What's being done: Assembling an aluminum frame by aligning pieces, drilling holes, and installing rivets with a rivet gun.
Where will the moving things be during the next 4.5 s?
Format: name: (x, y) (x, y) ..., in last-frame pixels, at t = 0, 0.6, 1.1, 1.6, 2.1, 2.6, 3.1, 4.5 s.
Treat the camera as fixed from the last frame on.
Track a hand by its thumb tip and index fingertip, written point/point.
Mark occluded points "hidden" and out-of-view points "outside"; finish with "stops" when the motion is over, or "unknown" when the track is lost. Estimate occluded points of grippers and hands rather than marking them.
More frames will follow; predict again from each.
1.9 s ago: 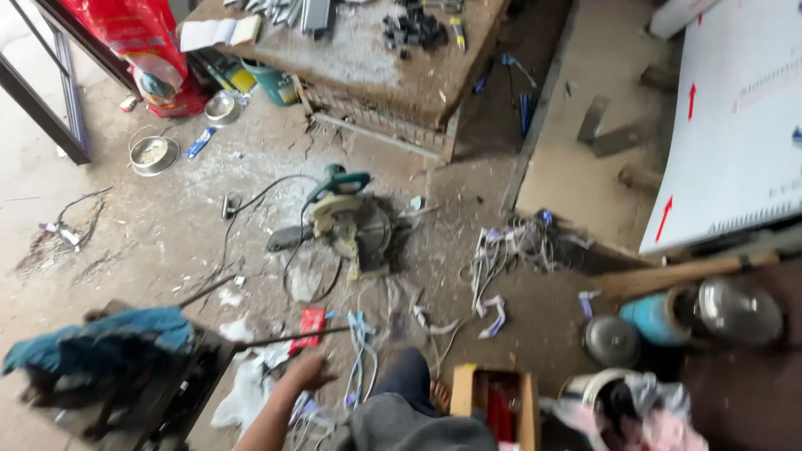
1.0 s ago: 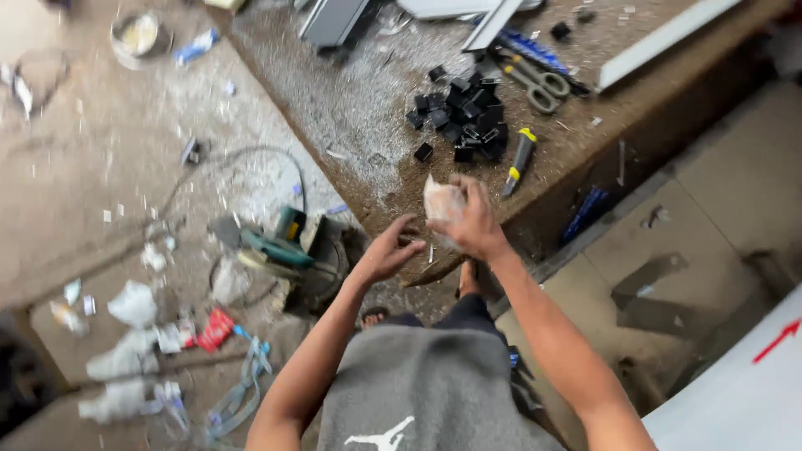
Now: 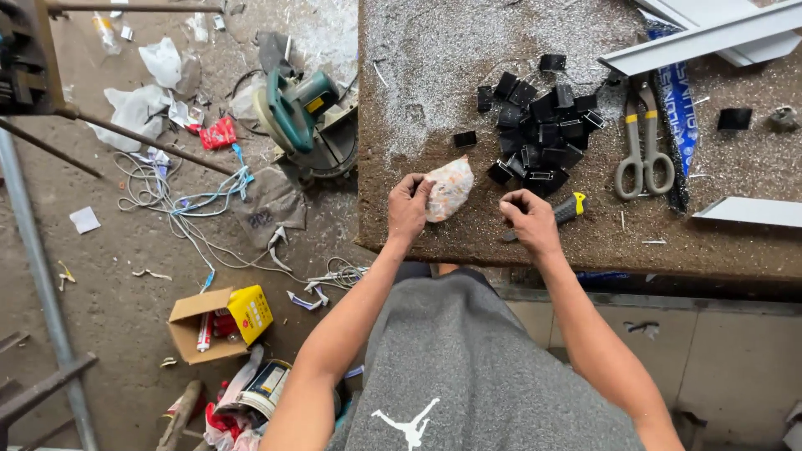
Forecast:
small plastic bag of rivets: (449, 188) (457, 189) (454, 179) (441, 185) (443, 189) (449, 194) (450, 157) (457, 76)
handful of silver rivets: hidden hidden hidden hidden hidden hidden (521, 199) outside
left hand: (429, 179)/(432, 180) (436, 190)/(438, 188) (446, 191)/(448, 184) (421, 211)/(420, 189) (442, 233)/(424, 173) (448, 214)/(451, 177) (443, 154)/(442, 157) (543, 226)/(551, 206)
right hand: (500, 204)/(500, 200) (491, 206)/(495, 199) (444, 208)/(439, 198) (433, 185)/(439, 181) (436, 191)/(444, 187) (440, 200)/(453, 195) (537, 183)/(536, 175) outside

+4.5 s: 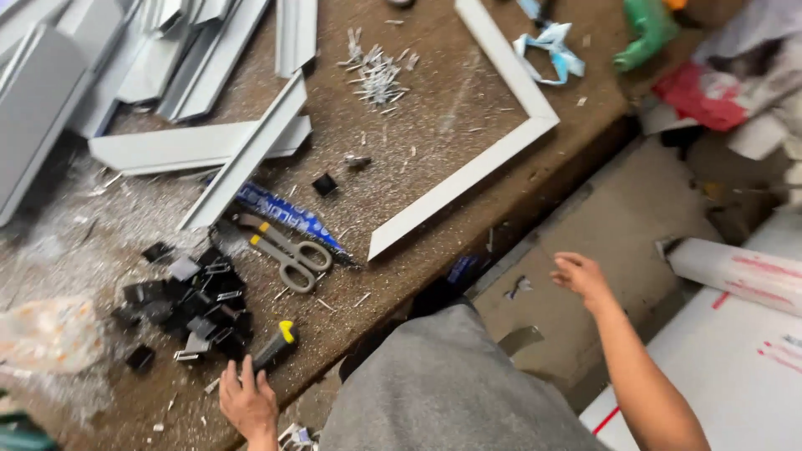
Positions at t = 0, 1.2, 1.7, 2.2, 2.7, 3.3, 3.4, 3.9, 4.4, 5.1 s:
black and red hand rivet gun: hidden outside (423, 177) (487, 120) (569, 60) (570, 84) (576, 98) (548, 118) (605, 53) (638, 99)
single silver rivet: hidden hidden (425, 68) hidden hidden (586, 29) (577, 23) (551, 57) outside (603, 69)
left hand: (261, 372)/(246, 356) (521, 43)/(487, 44) (453, 192)/(437, 188) (519, 141)/(499, 134) (604, 84)/(583, 74) (604, 105)/(582, 102) (611, 118)/(588, 118) (580, 136)/(577, 144) (639, 75)/(633, 78) (578, 124)/(559, 73)
right hand: (557, 260)/(554, 257) (504, 55)/(510, 34) (425, 65)/(430, 66) (475, 41)/(469, 40) (581, 107)/(578, 108) (588, 22)/(584, 23) (576, 15)/(572, 18) (545, 48)/(546, 53) (598, 105)/(557, 58) (667, 83)/(621, 108)

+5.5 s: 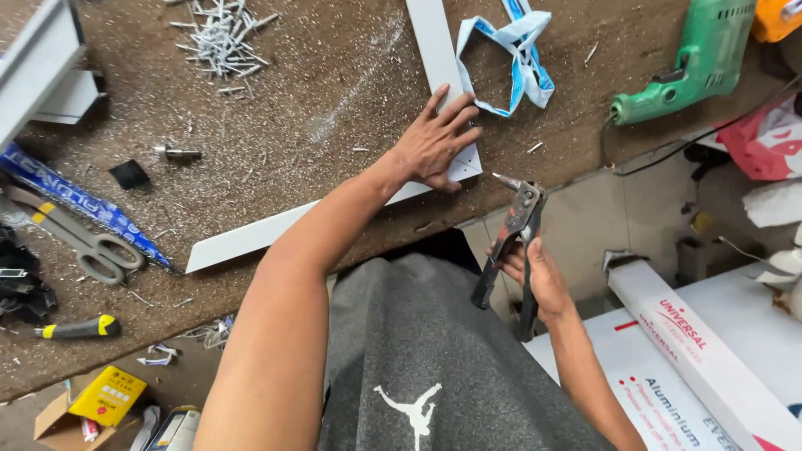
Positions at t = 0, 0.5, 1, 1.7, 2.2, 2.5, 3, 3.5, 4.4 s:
black and red hand rivet gun: (514, 232) (504, 217) (484, 194) (487, 222) (484, 215) (486, 223) (483, 213) (555, 177) (571, 35)
left hand: (457, 185)/(474, 135) (453, 179)/(472, 138) (460, 175)/(470, 139) (462, 170)/(468, 140) (457, 174)/(471, 144) (461, 181)/(477, 129) (461, 182)/(477, 129) (459, 174)/(481, 121) (454, 177)/(435, 146)
right hand: (536, 236)/(506, 229) (508, 219)/(503, 209) (478, 205)/(495, 195) (487, 275)/(512, 233) (463, 224)/(487, 235) (497, 278)/(507, 256) (454, 240)/(472, 220) (512, 186)/(541, 166) (692, 110)/(705, 111)

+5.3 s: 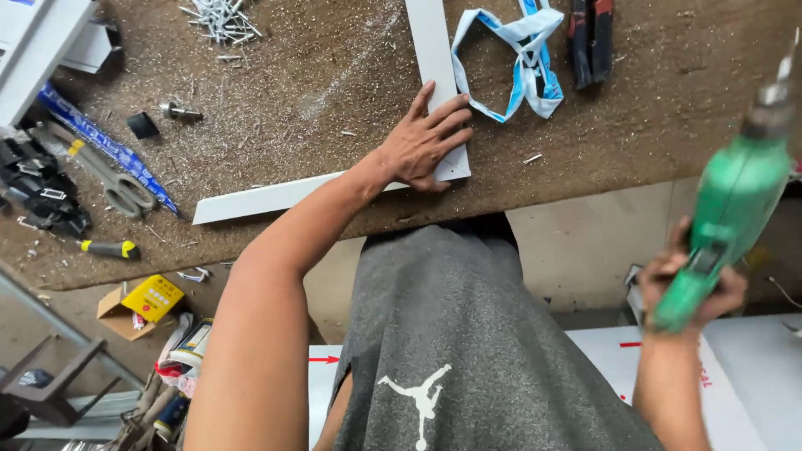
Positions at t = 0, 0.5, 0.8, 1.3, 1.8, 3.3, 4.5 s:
black and red hand rivet gun: (590, 31) (590, 31) (590, 31) (590, 31) (590, 31) (195, 116) (273, 262)
green electric drill: (729, 213) (546, 278) (492, 268) (455, 246) (433, 239) (680, 113) (680, 113)
left hand: (447, 190)/(470, 129) (445, 193)/(467, 132) (444, 193)/(467, 134) (449, 193)/(467, 136) (450, 179)/(456, 145) (304, 176)/(319, 184) (346, 266)/(347, 258)
right hand: (723, 275)/(685, 221) (529, 329)/(576, 285) (497, 320)/(524, 269) (475, 314)/(479, 241) (460, 303)/(444, 230) (374, 130)/(329, 92) (258, 178)/(266, 183)

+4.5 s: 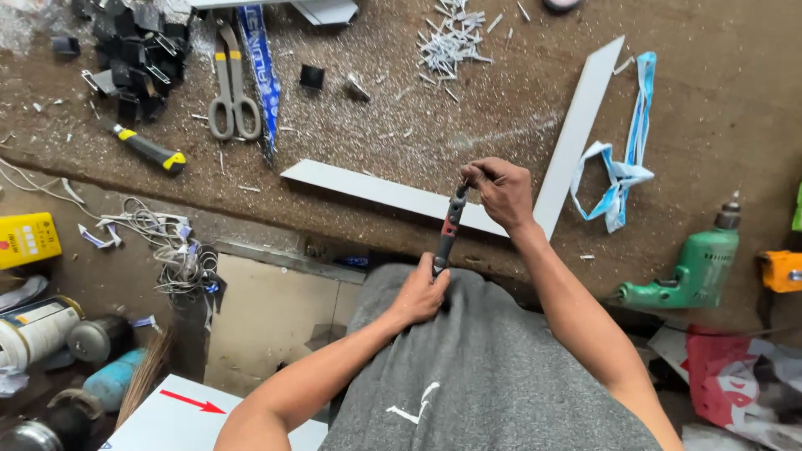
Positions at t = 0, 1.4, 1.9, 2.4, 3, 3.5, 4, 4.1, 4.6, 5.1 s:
black and red hand rivet gun: (450, 228) (503, 224) (556, 309) (599, 312) (552, 295) (535, 283) (527, 282) (524, 284) (531, 290) (523, 285)
single silver rivet: (465, 178) (533, 146) (611, 269) (643, 260) (562, 242) hidden hidden hidden hidden hidden
left hand: (447, 272)/(439, 268) (492, 279)/(494, 275) (524, 324)/(501, 324) (552, 305)/(522, 317) (526, 241)/(555, 222) (521, 252)/(554, 226) stops
right hand: (467, 163)/(465, 170) (473, 262)/(508, 204) (512, 313)/(525, 284) (606, 354)/(602, 303) (538, 310)/(542, 284) (543, 283)/(533, 276) (516, 274)/(521, 285) (505, 278)/(515, 291) (527, 308)/(523, 286) (502, 278)/(527, 294)

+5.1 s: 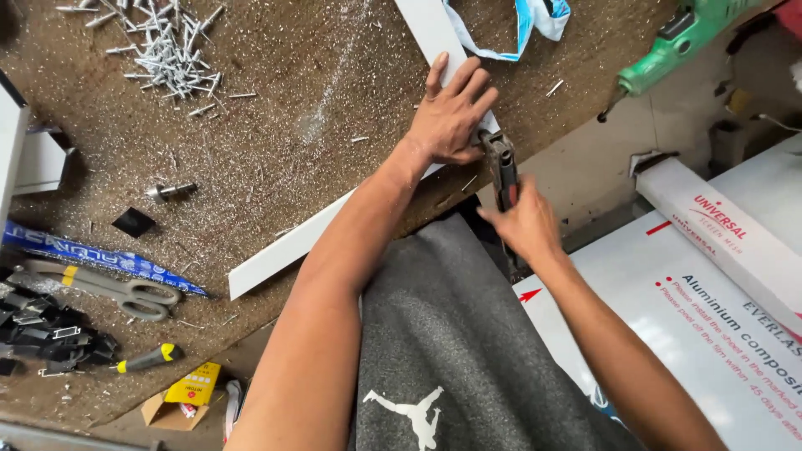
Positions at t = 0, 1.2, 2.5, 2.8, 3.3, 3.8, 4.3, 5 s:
black and red hand rivet gun: (506, 185) outside stops
L-shaped aluminum frame: (486, 125) (480, 120) (372, 65) (372, 63) (371, 59) (373, 60) (374, 60) (367, 64)
left hand: (477, 152)/(489, 95) (465, 182)/(446, 103) (363, 175)/(347, 183) (361, 178)/(339, 176) (398, 90)/(340, 78) (374, 78)/(342, 81) (383, 78)/(350, 76) (377, 160)/(317, 107)
right hand: (478, 209)/(516, 195) outside (495, 124)/(479, 81) (487, 125)/(476, 82) (419, 92)/(404, 46) (403, 98)/(388, 52) (397, 98)/(386, 54) (407, 96)/(392, 35)

